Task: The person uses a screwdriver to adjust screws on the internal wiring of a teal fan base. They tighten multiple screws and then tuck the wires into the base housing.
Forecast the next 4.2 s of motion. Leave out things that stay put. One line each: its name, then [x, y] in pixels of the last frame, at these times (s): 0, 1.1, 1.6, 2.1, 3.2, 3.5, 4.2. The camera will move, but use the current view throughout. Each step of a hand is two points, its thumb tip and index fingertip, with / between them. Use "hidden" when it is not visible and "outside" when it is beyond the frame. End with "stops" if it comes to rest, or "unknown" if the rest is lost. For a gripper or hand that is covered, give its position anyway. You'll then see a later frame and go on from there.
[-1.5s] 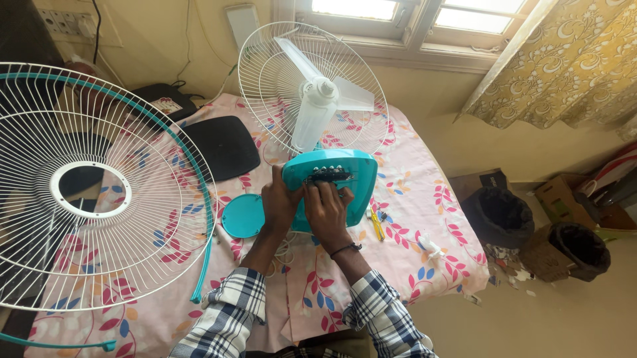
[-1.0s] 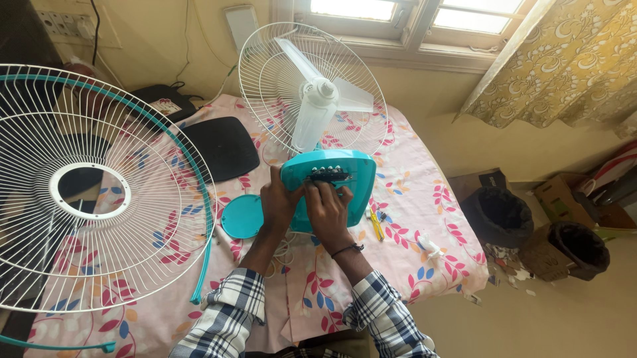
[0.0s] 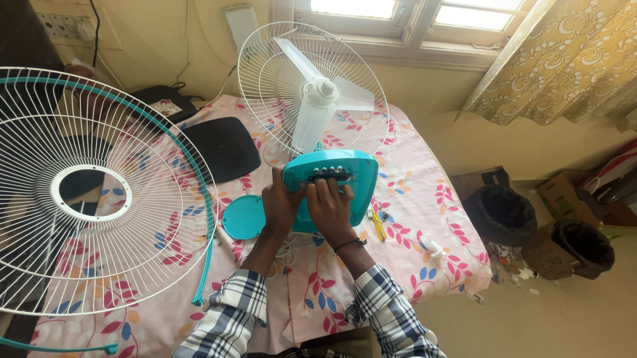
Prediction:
yellow screwdriver: [377, 224] [377, 224] [378, 218] [401, 216] [313, 205] stops
right hand: [305, 184]/[310, 192] [339, 199]/[346, 198] [375, 225]/[382, 223] [393, 226]/[399, 222] [321, 225]/[320, 208] [322, 224]/[321, 206] [314, 217]/[321, 204]

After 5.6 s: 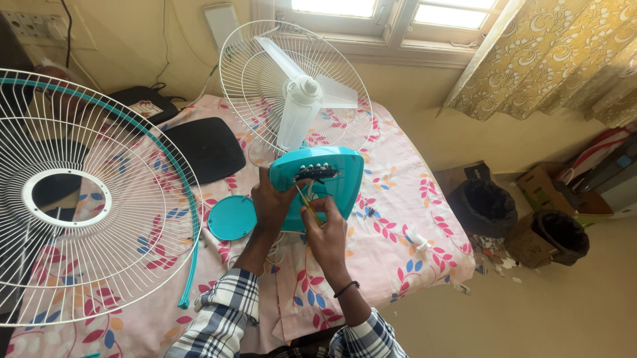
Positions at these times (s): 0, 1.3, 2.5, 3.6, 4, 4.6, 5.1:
left hand: [307, 180]/[280, 169] [309, 181]/[281, 170] [311, 181]/[283, 169] [311, 183]/[283, 170] [311, 182]/[283, 169] [305, 185]/[303, 174] [311, 184]/[280, 171]
right hand: [304, 207]/[310, 205] [306, 204]/[306, 201] [312, 200]/[310, 202] [315, 203]/[311, 203] [304, 205]/[309, 203] [304, 201]/[306, 201] [318, 200]/[310, 205]

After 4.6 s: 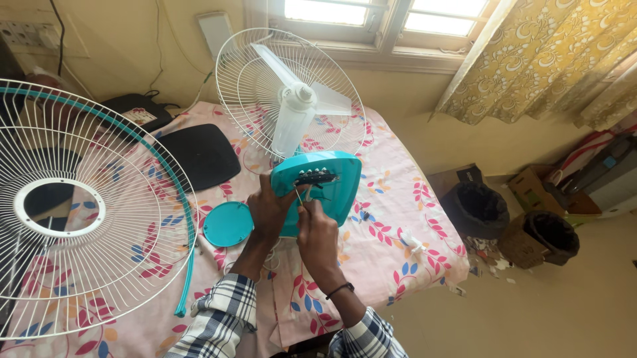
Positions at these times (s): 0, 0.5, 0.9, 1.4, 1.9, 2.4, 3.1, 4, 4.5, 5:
left hand: [303, 192]/[300, 181] [308, 190]/[277, 178] [305, 187]/[269, 156] [307, 180]/[285, 159] [307, 184]/[286, 159] [297, 184]/[275, 169] stops
right hand: [301, 207]/[304, 207] [315, 206]/[307, 211] [305, 210]/[308, 207] [309, 204]/[309, 193] [302, 207]/[303, 196] [298, 215]/[296, 197] [297, 209]/[293, 201] [302, 218]/[303, 202] [296, 211]/[294, 204] [308, 207]/[304, 214]

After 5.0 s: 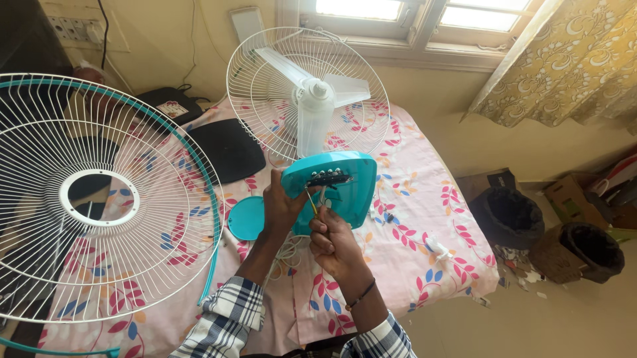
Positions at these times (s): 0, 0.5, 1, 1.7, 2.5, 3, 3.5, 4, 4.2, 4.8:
right hand: [326, 207]/[322, 213] [317, 214]/[321, 207] [319, 219]/[318, 208] [326, 211]/[318, 218] [313, 214]/[318, 213] [313, 219]/[317, 206] [325, 208]/[314, 210] [317, 214]/[317, 208] [322, 216]/[326, 205] [330, 205]/[312, 209]

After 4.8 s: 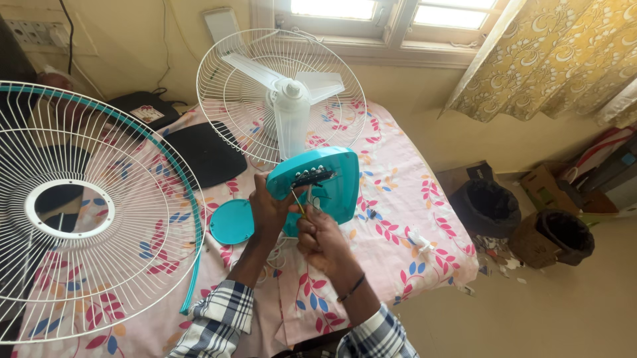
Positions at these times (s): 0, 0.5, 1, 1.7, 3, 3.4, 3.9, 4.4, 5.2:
yellow screwdriver: [302, 210] [300, 209] [318, 208] [303, 206] [305, 208] [298, 205] [298, 211] [307, 209] [305, 203]
left hand: [304, 186]/[277, 176] [303, 185]/[276, 173] [303, 186]/[275, 175] [305, 185]/[270, 165] [301, 182]/[277, 172] [298, 185]/[275, 176] [299, 187]/[273, 176] [282, 198]/[274, 162] [300, 177]/[300, 161]
right hand: [313, 205]/[295, 209] [311, 208]/[307, 217] [318, 211]/[320, 202] [306, 220]/[305, 201] [308, 223]/[302, 191] [297, 205]/[293, 199] [305, 206]/[294, 211] [302, 215]/[304, 200] [306, 227]/[298, 197]

